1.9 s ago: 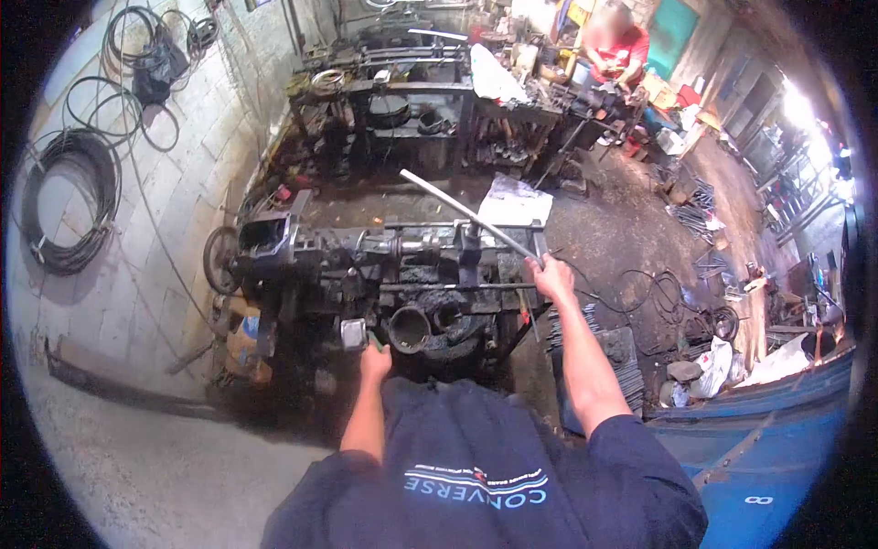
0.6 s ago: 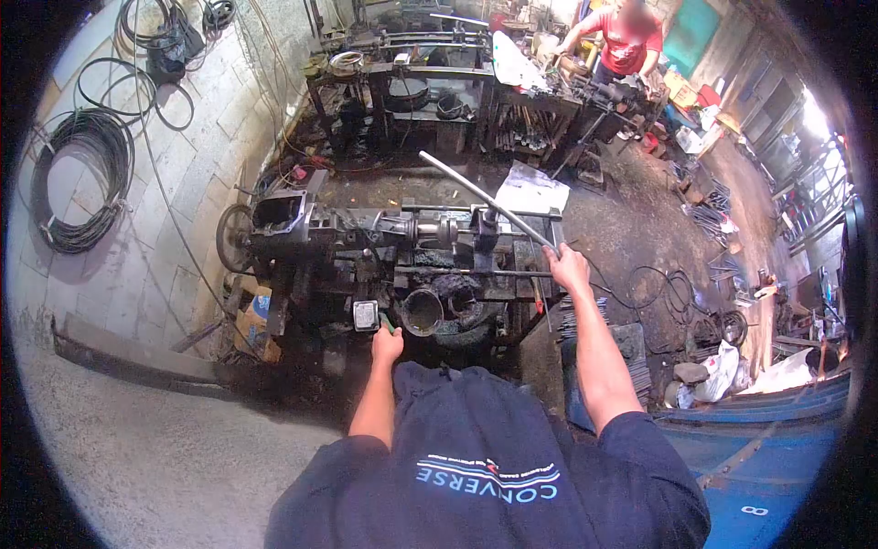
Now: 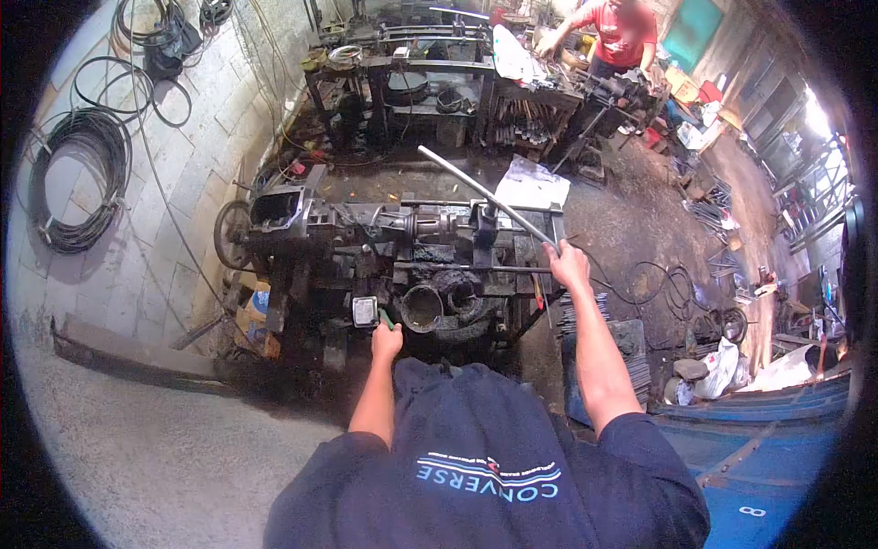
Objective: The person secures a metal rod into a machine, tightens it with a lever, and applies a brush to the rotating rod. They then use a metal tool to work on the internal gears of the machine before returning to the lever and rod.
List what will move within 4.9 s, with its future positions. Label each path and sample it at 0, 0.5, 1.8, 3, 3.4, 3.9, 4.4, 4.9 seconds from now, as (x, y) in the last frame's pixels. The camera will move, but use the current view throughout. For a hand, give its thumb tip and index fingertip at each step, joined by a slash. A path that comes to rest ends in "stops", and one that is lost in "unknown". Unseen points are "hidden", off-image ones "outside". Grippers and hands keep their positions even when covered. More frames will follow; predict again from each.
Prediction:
long metal lever bar: (487, 196) (489, 196) (492, 199) (489, 199) (500, 209) stops
thin metal rod: (546, 307) (547, 306) (556, 302) (559, 296) (560, 292) (545, 305) (567, 325) (567, 360)
left hand: (399, 325)/(386, 321) (398, 325)/(386, 321) (400, 325)/(388, 322) (388, 345)/(394, 360) (399, 338)/(402, 348) (403, 354)/(387, 358) (383, 329)/(373, 333) (328, 283)/(334, 284)
right hand: (547, 245)/(562, 251) (546, 245)/(561, 251) (546, 246)/(560, 252) (544, 245)/(558, 252) (580, 256)/(573, 263) (543, 314)/(544, 316) (581, 355)/(577, 373) (546, 383)/(524, 392)

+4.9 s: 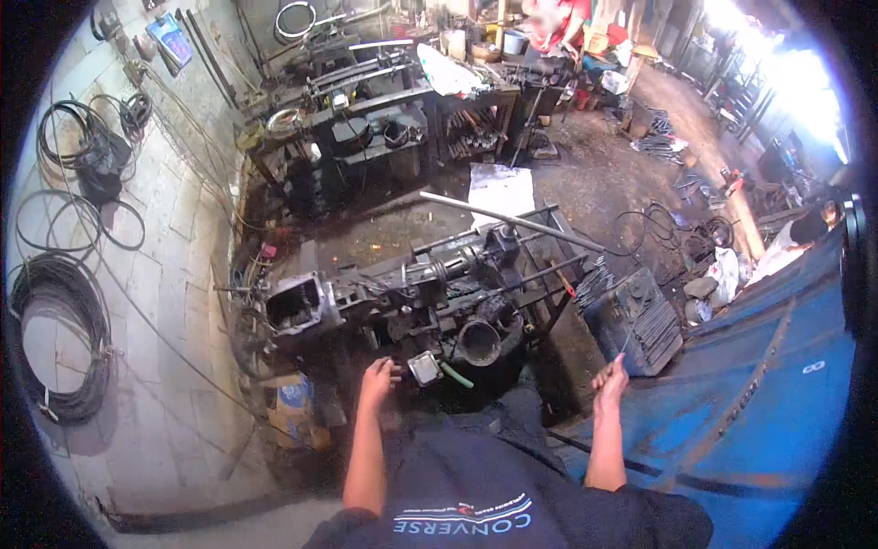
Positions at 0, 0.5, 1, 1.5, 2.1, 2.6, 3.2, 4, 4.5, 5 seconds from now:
thin metal rod: (632, 329) (476, 277) (366, 329) (365, 323) (333, 341) (303, 344) (311, 338) (316, 331) (319, 331) (319, 291)
left hand: (391, 360)/(394, 357) (271, 338)/(261, 329) (244, 347)/(229, 343) (236, 346)/(221, 346) (236, 338)/(228, 340) stops
right hand: (624, 356)/(610, 372) (479, 304)/(480, 287) (372, 354)/(369, 328) (375, 355)/(374, 330) (330, 354)/(333, 332) (304, 357)/(304, 339) (311, 351)/(312, 334) (316, 346)/(319, 329) (322, 345)/(327, 333) (329, 302)/(334, 300)

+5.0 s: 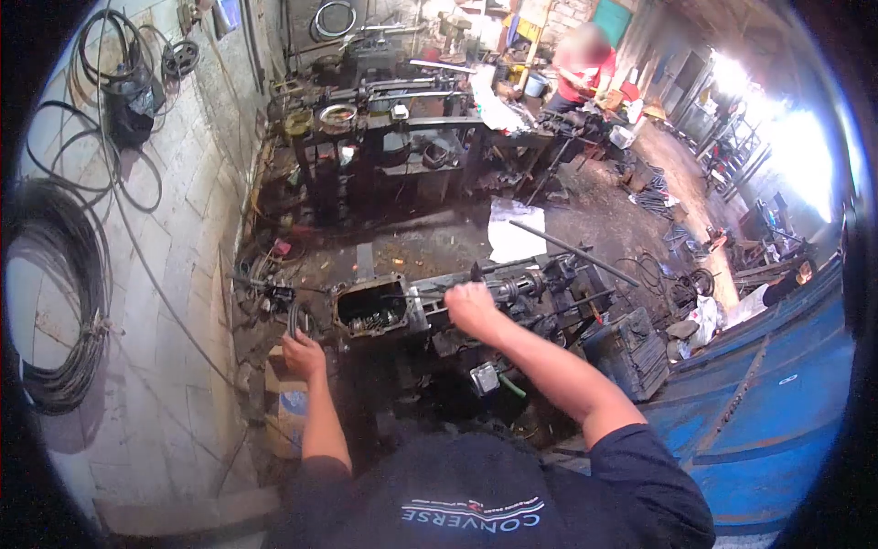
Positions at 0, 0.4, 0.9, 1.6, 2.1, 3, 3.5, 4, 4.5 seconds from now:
thin metal rod: (442, 292) (424, 294) (415, 286) (418, 281) (424, 272) (417, 270) (439, 275) (476, 292) (589, 318)
black spoked pulley wheel: (299, 327) (301, 328) (302, 326) (301, 327) (303, 328) (302, 329) (302, 330) (306, 344) (306, 344)
left hand: (296, 331)/(285, 335) (296, 330)/(288, 335) (297, 327)/(288, 333) (296, 329)/(290, 337) (290, 319)/(290, 333) (293, 329)/(287, 338) (295, 332)/(294, 344) (316, 361)/(293, 365) (488, 397)/(482, 402)
right hand: (454, 304)/(457, 303) (433, 291)/(438, 292) (423, 272)/(423, 271) (416, 273)/(418, 274) (423, 270)/(424, 270) (420, 256)/(420, 256) (440, 276)/(444, 271) (509, 305)/(513, 310) (610, 337)/(611, 343)

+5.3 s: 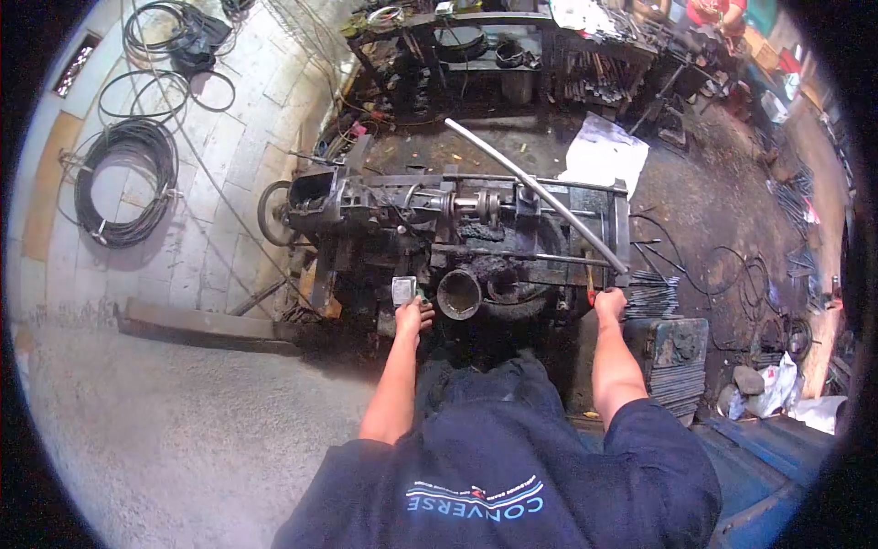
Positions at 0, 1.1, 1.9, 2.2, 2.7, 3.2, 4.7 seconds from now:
long metal lever bar: (540, 191) (530, 176) (533, 176) (533, 178) (536, 179) (540, 182) (543, 182)
thin metal rod: (591, 279) (601, 322) (596, 328) (593, 328) (605, 330) hidden (606, 324)
right hand: (603, 292)/(604, 291) (594, 250)/(604, 245) (597, 249)/(608, 250) (596, 249)/(610, 247) (601, 253)/(613, 251) (605, 257)/(615, 256) (610, 256)/(621, 253)

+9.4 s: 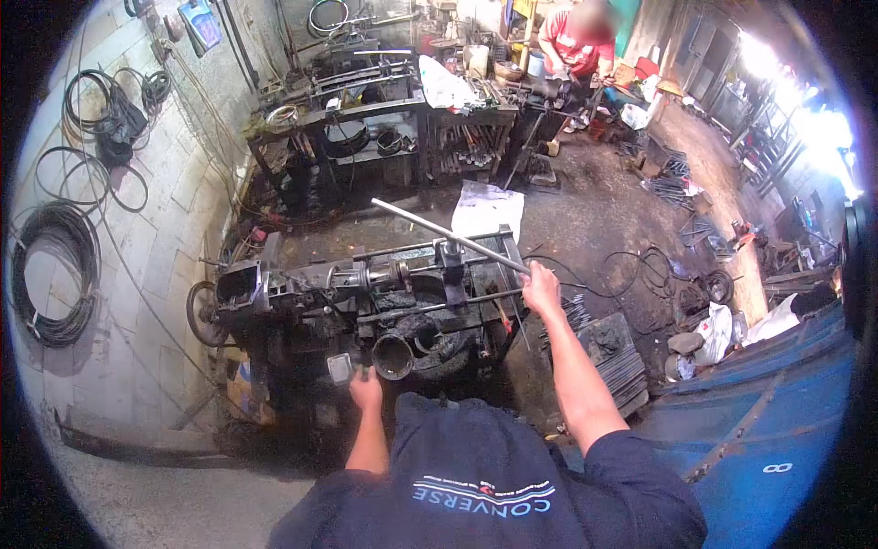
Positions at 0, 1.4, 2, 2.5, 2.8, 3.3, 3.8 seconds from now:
long metal lever bar: (454, 236) (457, 236) (458, 236) (459, 237) (465, 235) (462, 235) (502, 225)
thin metal rod: (521, 327) (524, 326) (522, 327) (523, 329) (524, 331) (522, 330) (578, 291)
left hand: (373, 368)/(360, 367) (373, 369)/(361, 367) (372, 369)/(361, 367) (372, 370)/(361, 369) (372, 369)/(360, 368) (372, 374)/(361, 372) (381, 395)/(383, 409)
right hand: (524, 275)/(532, 269) (528, 277)/(534, 268) (530, 277)/(537, 271) (528, 279)/(537, 274) (532, 284)/(539, 279) (529, 282)/(540, 280) (573, 264)/(582, 261)

